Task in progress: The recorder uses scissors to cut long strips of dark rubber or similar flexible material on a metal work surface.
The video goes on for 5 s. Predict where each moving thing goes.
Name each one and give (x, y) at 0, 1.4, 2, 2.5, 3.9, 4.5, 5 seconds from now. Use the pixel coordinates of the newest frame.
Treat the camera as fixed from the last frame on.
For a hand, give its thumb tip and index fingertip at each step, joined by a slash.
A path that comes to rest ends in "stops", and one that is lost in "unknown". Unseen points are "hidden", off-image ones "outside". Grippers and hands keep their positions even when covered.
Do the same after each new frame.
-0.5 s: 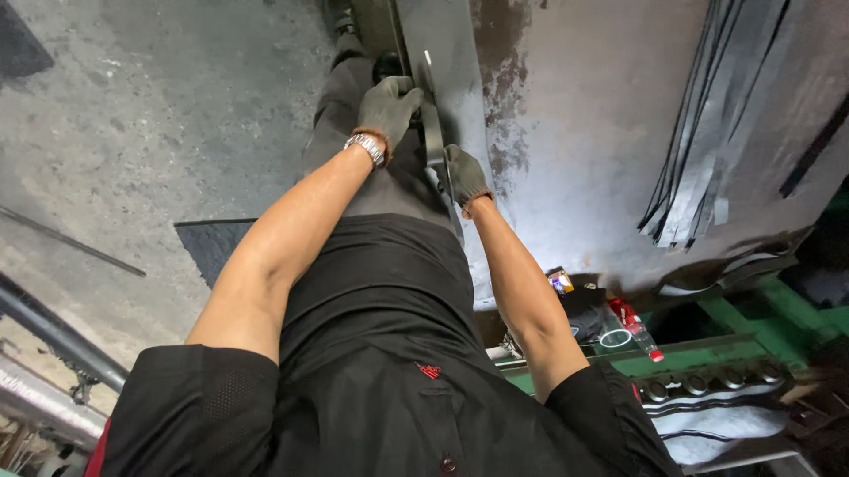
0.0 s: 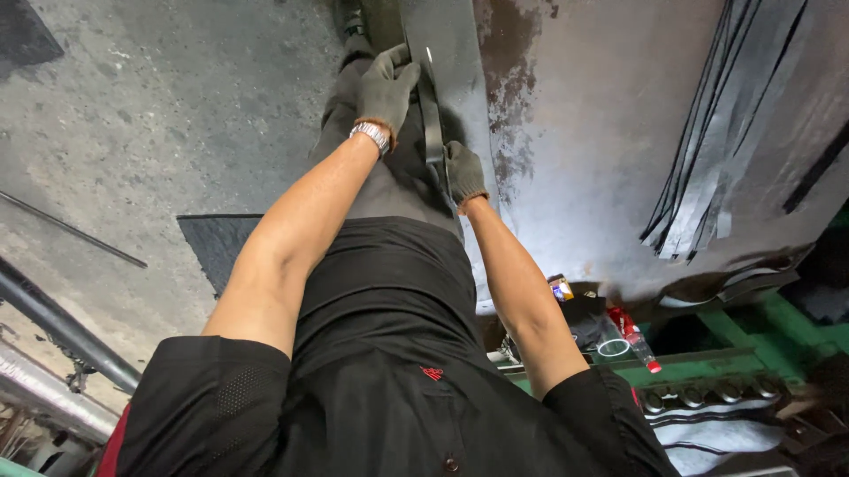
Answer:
long metal scissors: (439, 122) (431, 98) (431, 98) (432, 82) (441, 78) (436, 82) (431, 81)
wide dark rubber sheet: (454, 80) (445, 71) (448, 67) (440, 47) (456, 51) (447, 41) (444, 30)
left hand: (416, 65)/(409, 49) (404, 45)/(383, 2) (407, 45)/outside (414, 70)/(393, 28) (425, 55)/(409, 12) (412, 28)/outside (408, 26)/outside
right hand: (433, 153)/(444, 153) (436, 128)/(440, 137) (432, 125)/(440, 134) (434, 111)/(438, 117) (441, 108)/(448, 114) (443, 111)/(449, 119) (428, 111)/(442, 117)

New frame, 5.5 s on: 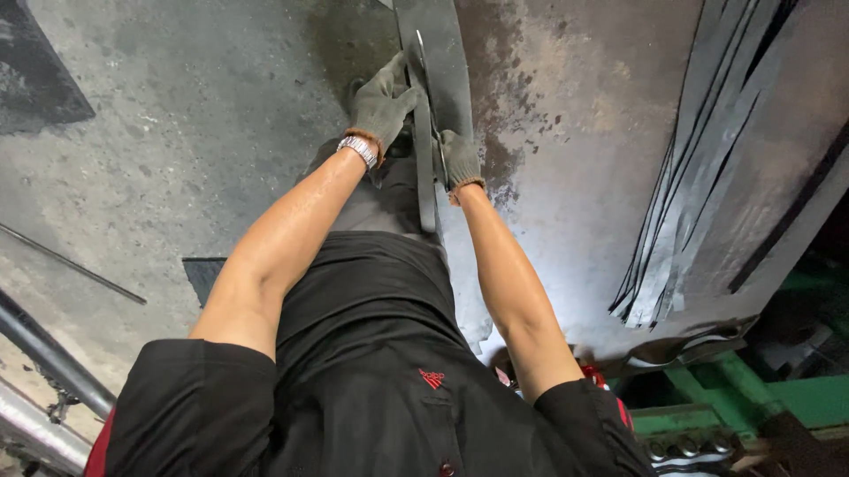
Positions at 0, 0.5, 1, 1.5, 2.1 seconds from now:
long metal scissors: (432, 109) (424, 108) (423, 110) (423, 89) (425, 93)
left hand: (418, 93)/(404, 49) (402, 59)/(385, 19) (404, 65)/(390, 24) (409, 65)/(391, 29) (401, 38)/outside
right hand: (431, 136)/(442, 139) (425, 139)/(436, 144) (424, 137)/(433, 146) (423, 115)/(433, 126) (424, 119)/(434, 130)

